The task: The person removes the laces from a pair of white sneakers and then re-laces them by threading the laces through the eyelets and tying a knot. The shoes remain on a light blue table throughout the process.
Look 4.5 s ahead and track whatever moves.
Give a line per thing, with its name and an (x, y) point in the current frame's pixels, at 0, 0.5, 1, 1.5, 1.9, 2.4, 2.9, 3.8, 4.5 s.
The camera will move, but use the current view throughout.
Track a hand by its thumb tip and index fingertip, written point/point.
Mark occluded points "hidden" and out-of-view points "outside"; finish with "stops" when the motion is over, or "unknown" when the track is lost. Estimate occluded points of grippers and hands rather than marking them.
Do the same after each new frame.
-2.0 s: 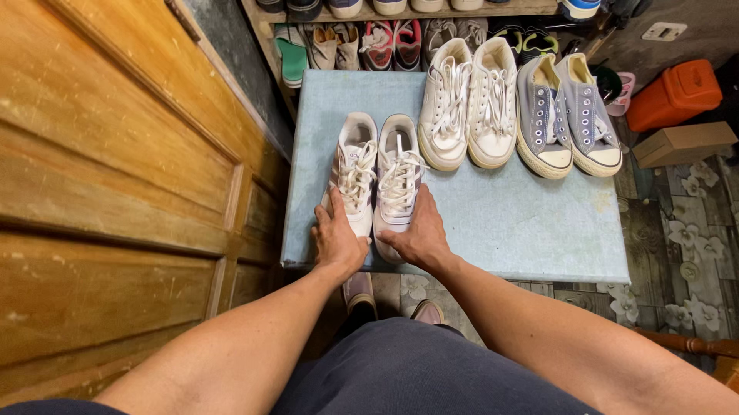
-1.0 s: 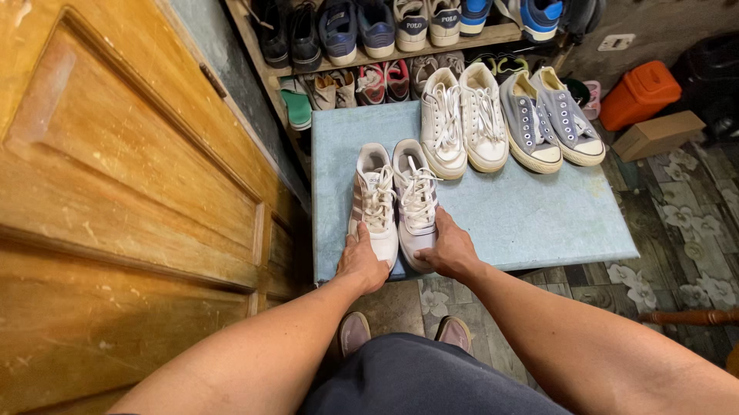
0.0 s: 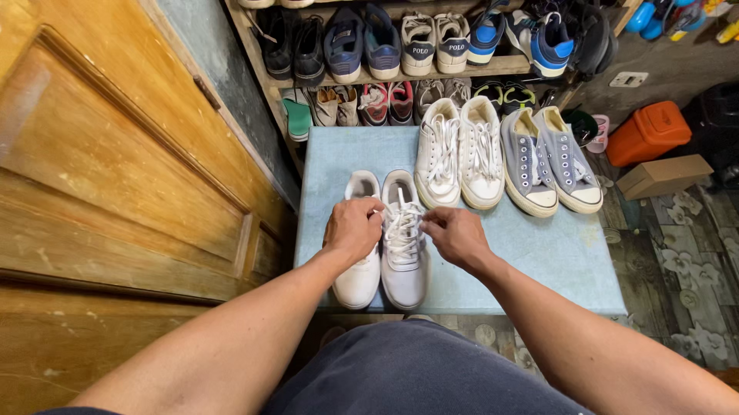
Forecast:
white shoelace: (402, 225) (395, 218) (398, 217) (401, 215) (402, 212) (401, 206) (401, 201) (408, 205) (399, 209)
left hand: (379, 214)/(383, 206) (392, 207)/(392, 197) (387, 205)/(391, 197) (391, 196)/(397, 193) (393, 194)/(393, 191) (365, 164)/(359, 162) (365, 125)/(361, 119) (400, 190)/(401, 185) (390, 197)/(390, 192)
right hand: (423, 225)/(427, 220) (408, 199)/(408, 194) (405, 179)/(404, 181) (411, 197)/(408, 195) (410, 192)/(411, 191) (421, 191)/(422, 189) (405, 180)/(397, 179) (468, 174)/(480, 151) (405, 199)/(402, 189)

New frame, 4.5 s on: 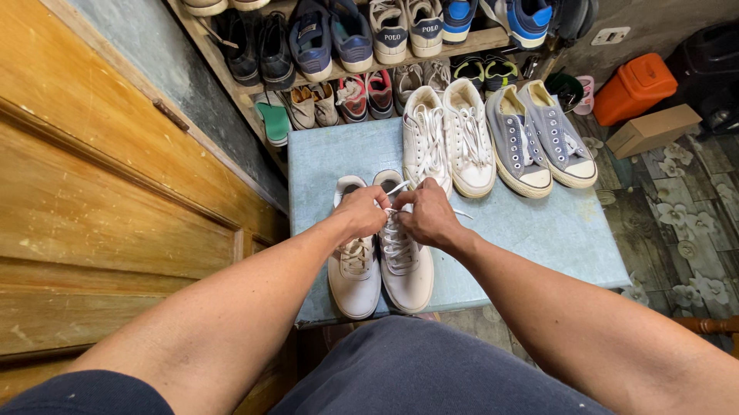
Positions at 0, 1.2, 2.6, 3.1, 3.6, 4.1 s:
left hand: (383, 217)/(384, 211) (389, 216)/(385, 215) (369, 168)/(367, 167) (365, 211)/(373, 206) (376, 221)/(380, 209) (369, 219)/(376, 209)
right hand: (399, 217)/(395, 207) (400, 206)/(399, 204) (439, 173)/(438, 164) (458, 156)/(460, 154) (388, 222)/(392, 217) (389, 201)/(391, 204)

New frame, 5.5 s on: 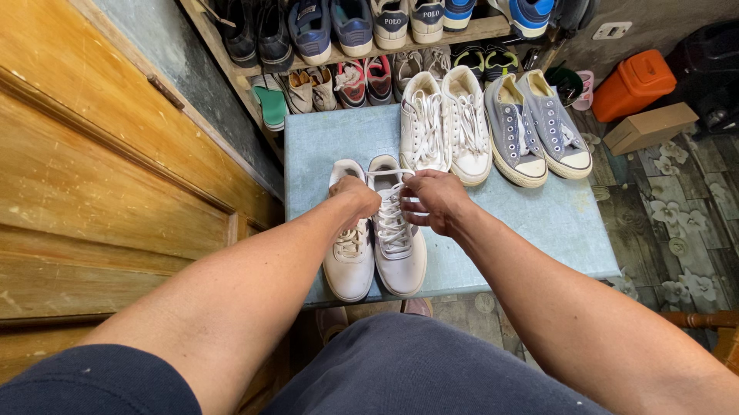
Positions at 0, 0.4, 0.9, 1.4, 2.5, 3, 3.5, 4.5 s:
left hand: (376, 203)/(361, 201) (374, 201)/(361, 201) (375, 201)/(358, 199) (374, 200)/(369, 202) (374, 200)/(373, 202) (368, 201)/(357, 203) (369, 195)/(360, 185) (357, 198)/(358, 198)
right hand: (405, 182)/(407, 183) (412, 187)/(411, 185) (413, 183)/(416, 181) (408, 183)/(412, 184) (407, 183)/(406, 186) (419, 184)/(420, 186) (397, 184)/(398, 188) (415, 193)/(414, 194)

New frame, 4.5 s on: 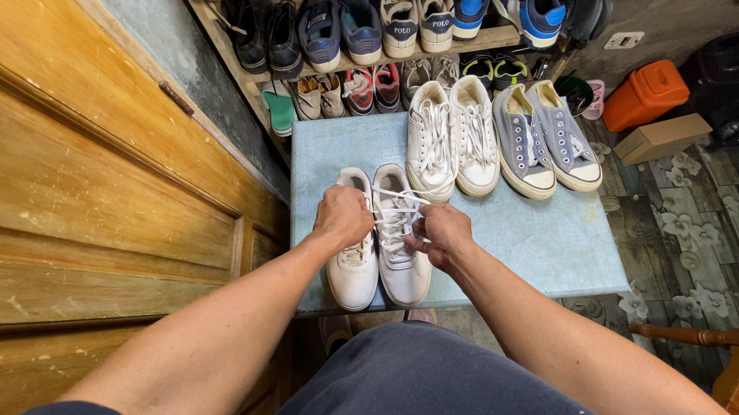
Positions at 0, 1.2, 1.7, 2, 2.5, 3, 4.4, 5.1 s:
off-white shoelace: (353, 250) (353, 250) (353, 250) (353, 250) (353, 250) (353, 250) (353, 250) (354, 233)
left hand: (363, 211)/(363, 210) (370, 218)/(366, 211) (366, 212)/(364, 202) (379, 222)/(372, 213) (373, 218)/(371, 212) (337, 214)/(335, 214) (336, 227)/(329, 217) (330, 226)/(325, 220)
right hand: (420, 207)/(420, 208) (454, 196)/(457, 202) (426, 200)/(427, 199) (419, 206)/(420, 205) (411, 198)/(412, 200) (418, 205)/(421, 207) (409, 203)/(409, 205) (419, 209)/(417, 202)

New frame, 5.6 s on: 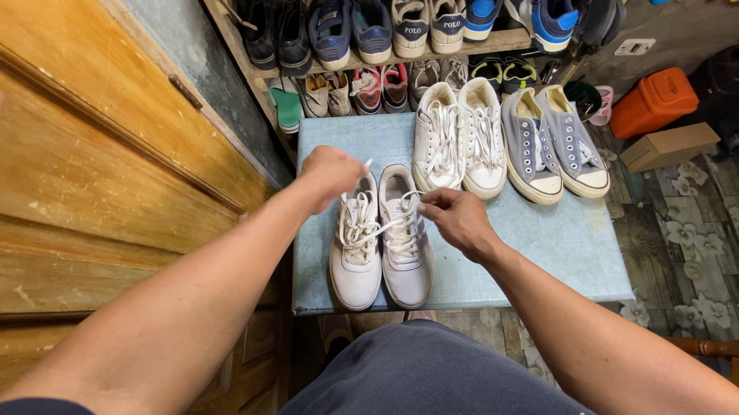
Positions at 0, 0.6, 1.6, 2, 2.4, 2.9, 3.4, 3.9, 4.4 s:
white shoelace: (401, 224) (410, 216) (399, 215) (398, 215) (407, 213) (403, 218) (405, 217) (408, 213) (415, 216)
off-white shoelace: (358, 221) (364, 230) (364, 230) (356, 217) (373, 232) stops
left hand: (363, 170)/(358, 173) (424, 94)/(423, 101) (390, 181)/(379, 185) (365, 157)/(356, 160) (388, 199)/(390, 196) (406, 208)/(404, 201) (403, 214)/(402, 208) (407, 216)/(402, 210) (415, 199)/(409, 188)
right hand: (418, 209)/(420, 201) (441, 138)/(440, 148) (355, 114)/(360, 124) (410, 153)/(410, 153) (429, 198)/(427, 197) (408, 204)/(409, 198) (407, 189)/(406, 188) (448, 138)/(444, 146) (440, 190)/(444, 197)

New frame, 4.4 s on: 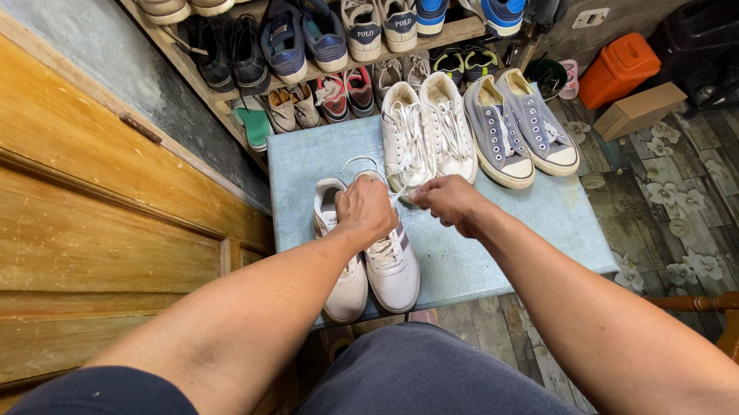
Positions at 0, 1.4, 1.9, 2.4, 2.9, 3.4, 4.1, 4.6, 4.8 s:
white shoelace: (389, 226) (398, 221) (394, 228) (385, 237) (378, 232) (372, 236) stops
left hand: (386, 209)/(379, 199) (403, 206)/(400, 198) (385, 223)/(379, 217) (385, 217)/(381, 210) (378, 194)/(367, 186) (333, 202)/(331, 204) (324, 209)/(322, 202) stops
right hand: (410, 197)/(415, 202) (474, 220)/(492, 223) (448, 219)/(451, 203) (390, 227)/(388, 207) (376, 214)/(396, 226) (380, 223)/(394, 226) (392, 218)/(393, 221) (397, 218)/(397, 223) (400, 213)/(398, 222)

